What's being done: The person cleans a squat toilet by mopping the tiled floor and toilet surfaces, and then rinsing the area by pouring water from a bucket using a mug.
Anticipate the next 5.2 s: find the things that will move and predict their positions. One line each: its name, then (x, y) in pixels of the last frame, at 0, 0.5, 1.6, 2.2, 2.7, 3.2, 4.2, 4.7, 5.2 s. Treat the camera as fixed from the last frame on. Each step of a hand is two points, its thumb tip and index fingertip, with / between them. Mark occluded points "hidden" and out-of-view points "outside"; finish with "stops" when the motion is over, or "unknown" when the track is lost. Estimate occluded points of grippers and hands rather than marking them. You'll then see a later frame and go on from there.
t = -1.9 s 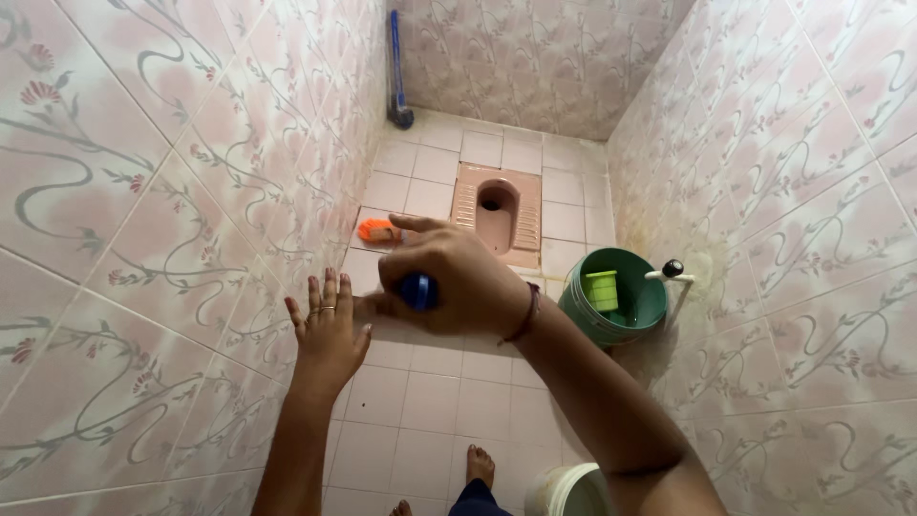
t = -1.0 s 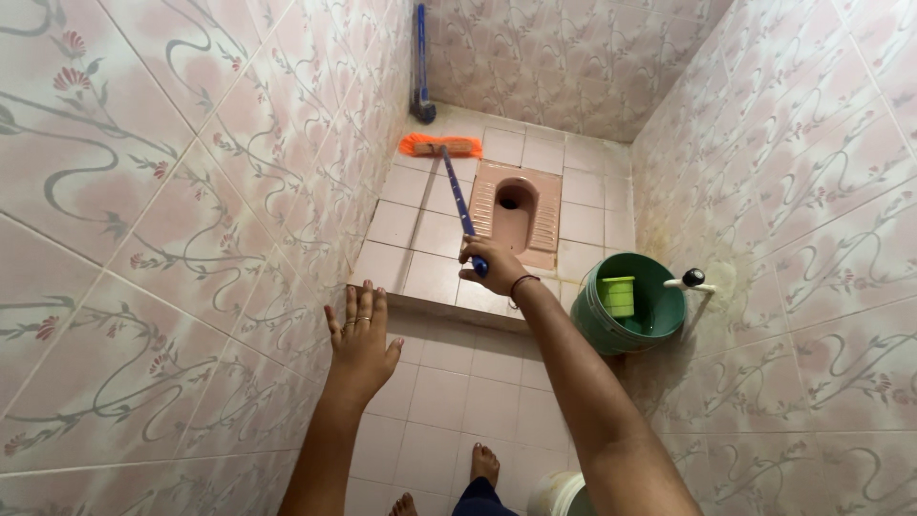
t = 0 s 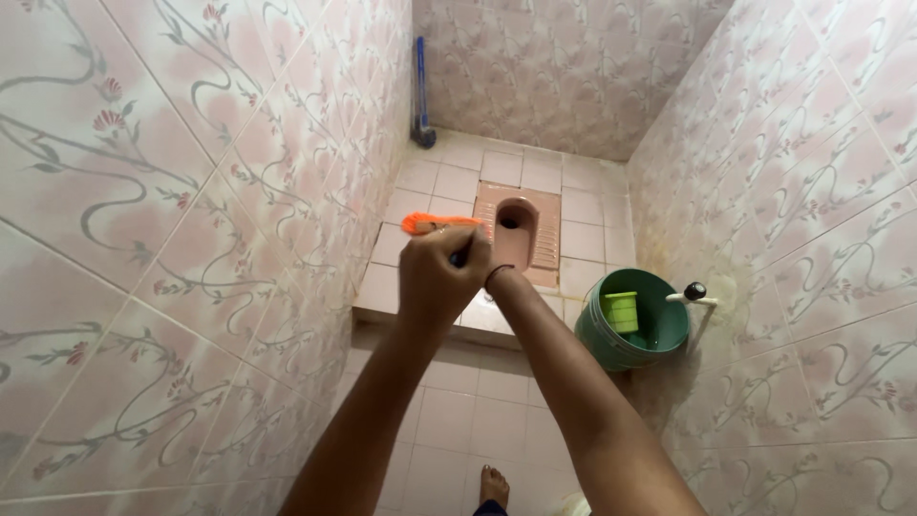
orange flat mop with blue handle: (430, 224) (486, 253) (559, 286) (486, 319) (376, 375) (359, 381) (535, 377) (549, 378) (483, 317)
left hand: (481, 228)/(472, 250) (519, 131)/(512, 164) (592, 116)/(586, 160) (633, 81)/(602, 145) (425, 58)/(426, 126) (389, 183)/(382, 215) (626, 204)/(612, 232) (597, 165)/(591, 199) (496, 45)/(493, 98)
right hand: (450, 229)/(441, 231) (445, 192)/(454, 182) (513, 227)/(526, 221) (486, 231)/(492, 228) (357, 270)/(365, 254) (359, 306)/(355, 286) (549, 283)/(549, 300) (536, 270)/(540, 288) (444, 203)/(458, 236)

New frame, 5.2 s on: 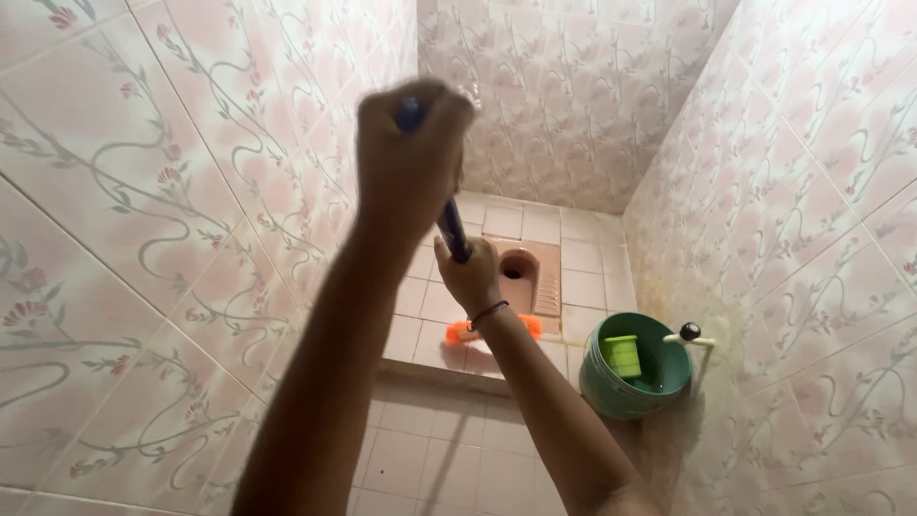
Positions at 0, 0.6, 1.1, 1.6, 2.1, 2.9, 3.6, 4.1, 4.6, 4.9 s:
orange flat mop with blue handle: (467, 331) (490, 320) (433, 321) (465, 337) (451, 334) (453, 323) (473, 319) (475, 322) (421, 315) (419, 316)
left hand: (458, 110)/(456, 146) (567, 188)/(550, 217) (580, 266)/(551, 280) (547, 282)/(530, 285) (516, 277)/(499, 278) (509, 251)/(489, 263) (548, 237)/(525, 248) (553, 245)/(528, 256) (555, 257)/(530, 266) (553, 263)/(527, 273)
right hand: (438, 240)/(451, 268) (503, 243)/(480, 236) (472, 284)/(484, 268) (462, 281)/(474, 264) (446, 278)/(459, 261) (445, 270)/(458, 251) (464, 267)/(475, 251) (468, 275)/(478, 265) stops

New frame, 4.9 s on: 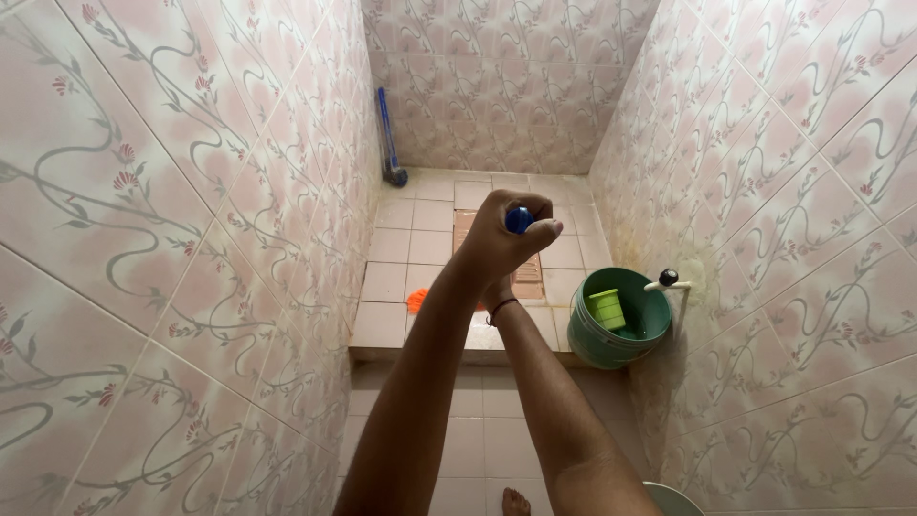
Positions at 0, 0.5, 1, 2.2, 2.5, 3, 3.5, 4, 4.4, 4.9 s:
orange flat mop with blue handle: (418, 301) (414, 300) (415, 283) (470, 192) (443, 185) (448, 165) (521, 155) (578, 194) (584, 231) (587, 227)
left hand: (558, 226)/(533, 240) (546, 221)/(521, 236) (536, 218)/(517, 229) (472, 180)/(464, 174) (432, 175)/(434, 179) (450, 181)/(449, 188) (523, 182)/(522, 188) (552, 166)/(550, 175) (537, 164)/(533, 184) (525, 178)/(529, 195)
right hand: (458, 257)/(469, 243) (453, 258)/(465, 241) (454, 246)/(459, 227) (419, 203)/(405, 208) (405, 220)/(400, 217) (426, 212)/(424, 211) (503, 199)/(503, 202) (535, 209)/(539, 212) (523, 224)/(528, 227) (502, 212)/(512, 209)

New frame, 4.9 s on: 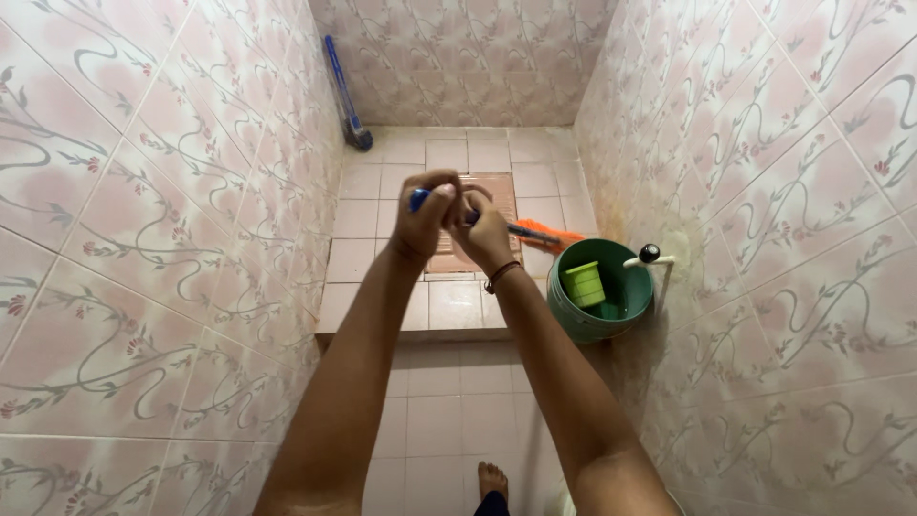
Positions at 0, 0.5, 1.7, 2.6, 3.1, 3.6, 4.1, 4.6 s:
orange flat mop with blue handle: (536, 235) (568, 203) (550, 158) (402, 161) (328, 249) (303, 265) (332, 214) (208, 336)
left hand: (447, 190)/(454, 210) (504, 181)/(517, 182) (456, 250)/(466, 217) (332, 323)/(330, 283) (299, 344)/(283, 289) (299, 362)/(276, 309) (297, 395)/(263, 347) (275, 390)/(228, 348)
right hand: (441, 213)/(456, 205) (483, 180)/(482, 176) (513, 218)/(513, 222) (417, 259)/(420, 238) (304, 356)/(312, 351) (308, 345)/(304, 310) (347, 305)/(355, 289) (190, 340)/(201, 337)

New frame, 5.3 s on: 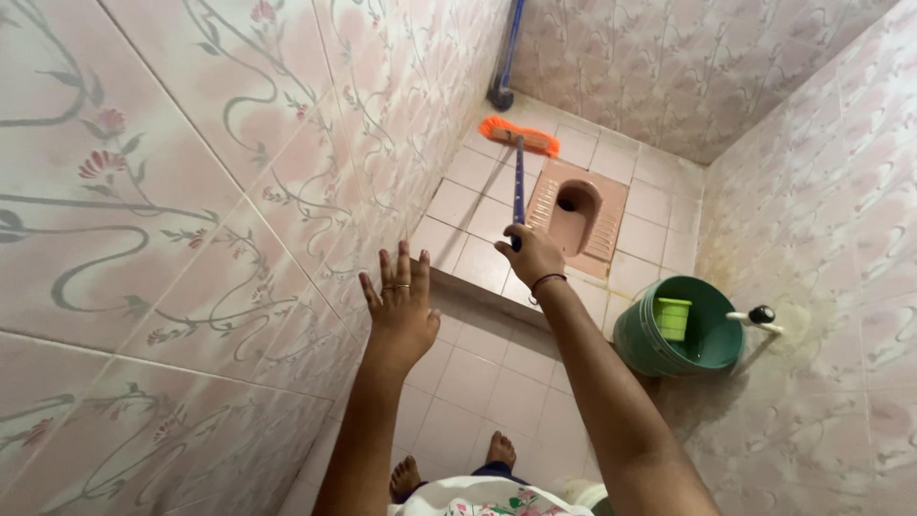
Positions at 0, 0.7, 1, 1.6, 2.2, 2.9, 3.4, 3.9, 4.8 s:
orange flat mop with blue handle: (519, 155) (506, 188) (514, 181) (514, 188) (516, 191) (518, 190) stops
left hand: (437, 312)/(422, 253) (478, 292)/(447, 217) (510, 276)/(478, 203) (504, 263)/(489, 207) (507, 269)/(496, 210) (495, 270)/(495, 207) (518, 274)/(509, 209) (511, 277)/(509, 212) (502, 267)/(492, 204)
right hand: (495, 244)/(507, 236) (438, 267)/(456, 237) (465, 236)/(494, 193) (434, 249)/(487, 189) (448, 248)/(479, 196) (480, 232)/(494, 195) (468, 247)/(501, 190) (478, 248)/(501, 198) (499, 254)/(511, 214)

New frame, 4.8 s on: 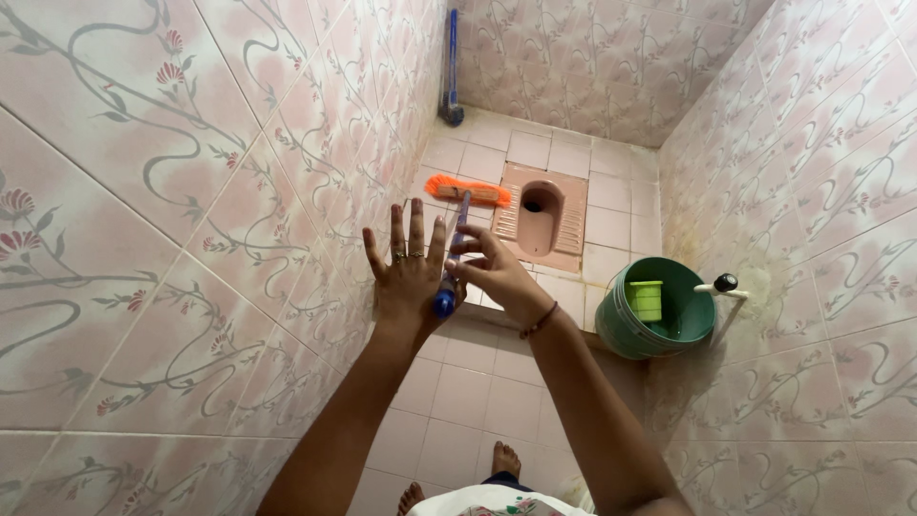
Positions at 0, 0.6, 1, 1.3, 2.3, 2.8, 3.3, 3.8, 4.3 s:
orange flat mop with blue handle: (464, 205) (474, 200) (486, 166) (490, 142) (495, 150) (473, 176) (480, 170) (512, 144) (597, 142)
left hand: (456, 278)/(436, 218) (476, 264)/(456, 203) (458, 295)/(444, 236) (442, 309)/(429, 250) (461, 305)/(443, 250) (439, 312)/(414, 255) (446, 320)/(421, 267) (461, 319)/(439, 268) (479, 311)/(458, 262)
right hand: (446, 266)/(456, 225) (457, 295)/(457, 274) (489, 247)/(495, 238) (490, 235)/(496, 221) (489, 225)/(493, 219) (417, 239)/(421, 233) (433, 251)/(447, 252) (515, 249)/(522, 248) (562, 226)/(567, 227)

